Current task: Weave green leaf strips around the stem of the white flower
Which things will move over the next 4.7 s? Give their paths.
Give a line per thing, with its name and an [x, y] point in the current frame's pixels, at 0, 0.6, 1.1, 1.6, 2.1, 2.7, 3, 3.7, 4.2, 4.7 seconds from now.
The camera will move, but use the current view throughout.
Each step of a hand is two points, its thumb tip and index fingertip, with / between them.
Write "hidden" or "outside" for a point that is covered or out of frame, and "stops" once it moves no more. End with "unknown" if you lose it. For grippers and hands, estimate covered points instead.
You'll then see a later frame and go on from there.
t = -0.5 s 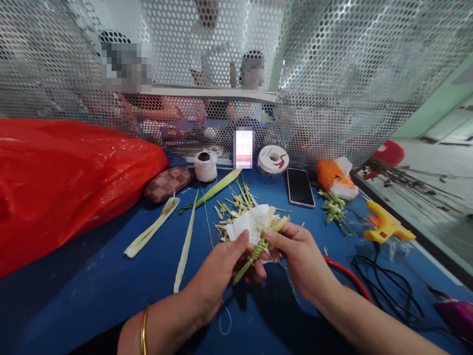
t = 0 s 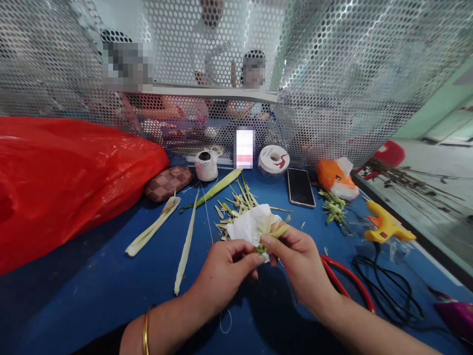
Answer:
woven green leaf-strip flower stem: [262, 248] [254, 242] [254, 243] [251, 234] [255, 242] [260, 249] [255, 239] [253, 244] [247, 234] [250, 244]
left hand: [265, 256]/[264, 267] [264, 245]/[259, 250] [264, 247]/[260, 260] [256, 239]/[263, 241] [263, 245]/[267, 246] [268, 251]/[273, 254] [261, 243]/[265, 241] [261, 245]/[262, 243] [247, 227]/[255, 233] [260, 241]/[249, 258]
right hand: [260, 236]/[265, 245] [259, 235]/[263, 240] [267, 231]/[271, 237] [276, 233]/[272, 222] [262, 265]/[250, 268] [265, 228]/[271, 244] [273, 237]/[275, 236] [260, 278]/[243, 273] [264, 250]/[262, 245] [263, 245]/[275, 263]

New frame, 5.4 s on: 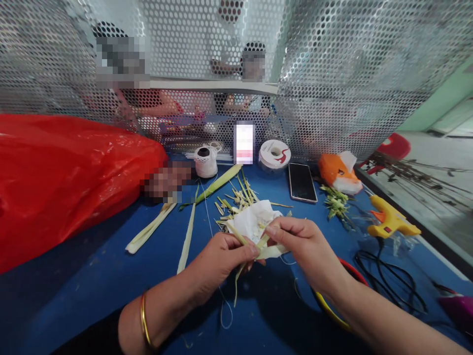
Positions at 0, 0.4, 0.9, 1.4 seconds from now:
woven green leaf-strip flower stem: [258, 250] [263, 277] [264, 281] [255, 247]
left hand: [265, 249]/[264, 266] [280, 272]/[286, 297] [282, 290]/[287, 308] [263, 238]/[268, 251]
right hand: [265, 228]/[270, 247] [261, 237]/[257, 244] [254, 247]/[261, 256] [264, 222]/[263, 222]

